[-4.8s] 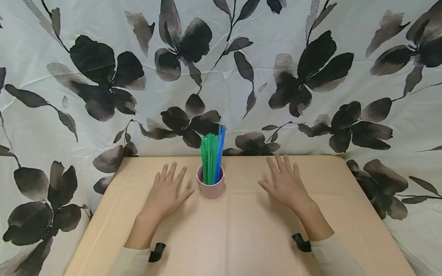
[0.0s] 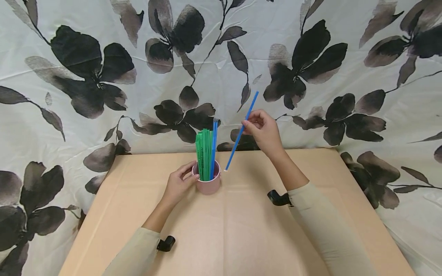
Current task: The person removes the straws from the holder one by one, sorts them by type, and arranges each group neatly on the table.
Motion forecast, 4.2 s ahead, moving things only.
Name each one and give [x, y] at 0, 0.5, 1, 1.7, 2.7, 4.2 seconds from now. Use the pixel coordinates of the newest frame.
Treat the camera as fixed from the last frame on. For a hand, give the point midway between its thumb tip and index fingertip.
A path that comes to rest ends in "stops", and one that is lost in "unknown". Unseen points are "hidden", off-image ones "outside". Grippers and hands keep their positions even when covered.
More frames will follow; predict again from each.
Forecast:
blue wrapped straw: [242, 130] [246, 148] [240, 165] [236, 177] stops
left hand: [195, 169] [195, 169] [195, 167] [200, 160] stops
right hand: [243, 120] [246, 135] [240, 152] [233, 164] [232, 168] [226, 150]

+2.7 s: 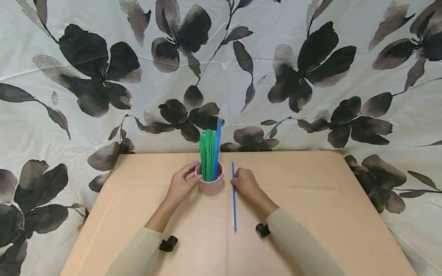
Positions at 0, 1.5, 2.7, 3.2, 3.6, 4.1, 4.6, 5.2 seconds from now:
blue wrapped straw: [218, 151] [218, 151] [220, 148] [222, 146] [228, 138] [238, 130] [248, 143] [246, 162]
right hand: [232, 181] [227, 161] [217, 144] [221, 140] [227, 129] [238, 118] [248, 130] [245, 147]

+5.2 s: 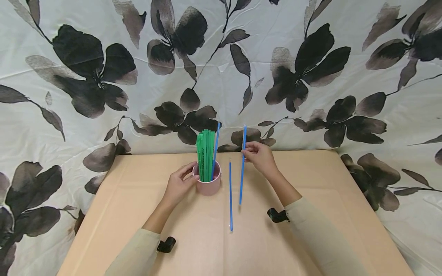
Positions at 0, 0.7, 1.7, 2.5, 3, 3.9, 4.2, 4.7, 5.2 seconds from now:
blue wrapped straw: [243, 165] [241, 185] [239, 199] stops
blue wrapped straw: [216, 150] [216, 150] [216, 150] [216, 150] [216, 150] [217, 150] [217, 149] [218, 147] [222, 143]
right hand: [242, 150] [240, 171] [237, 182] [236, 180] [235, 168] [215, 147] [214, 145] [216, 143] [221, 136]

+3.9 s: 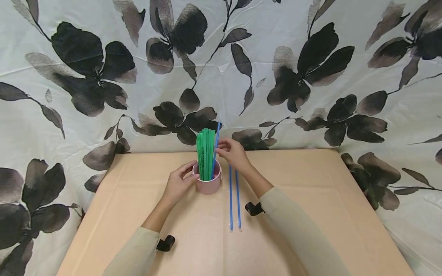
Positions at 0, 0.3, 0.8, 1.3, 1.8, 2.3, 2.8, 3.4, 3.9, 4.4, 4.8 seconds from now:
blue wrapped straw: [216, 150] [216, 149] [217, 147] [221, 143] [232, 139] [251, 145] [252, 161] [250, 179] [248, 188] [244, 201] [243, 201]
right hand: [214, 147] [214, 144] [215, 142] [220, 136] [235, 128] [254, 134] [254, 145] [251, 164] [247, 173] [242, 185] [242, 184]

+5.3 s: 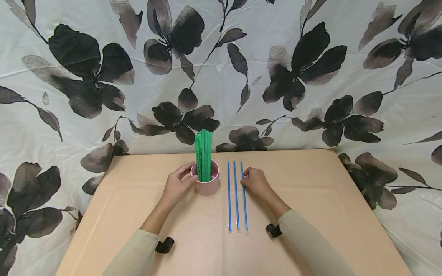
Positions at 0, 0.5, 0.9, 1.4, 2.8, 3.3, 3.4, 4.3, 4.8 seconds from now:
green wrapped straw: hidden hidden hidden hidden [210, 156] [209, 156] [209, 156] [212, 151] [217, 141]
right hand: [241, 179] [241, 177] [242, 178] [237, 165] [209, 151] [208, 151] [208, 151] [210, 143] [217, 130]

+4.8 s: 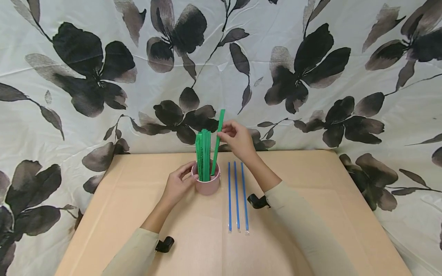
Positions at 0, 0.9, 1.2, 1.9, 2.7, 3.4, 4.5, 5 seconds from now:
green wrapped straw: [218, 142] [242, 139] [249, 151] [256, 170] [253, 186] stops
right hand: [218, 130] [244, 125] [250, 137] [255, 155] [251, 173] [250, 171] [249, 168] [233, 154]

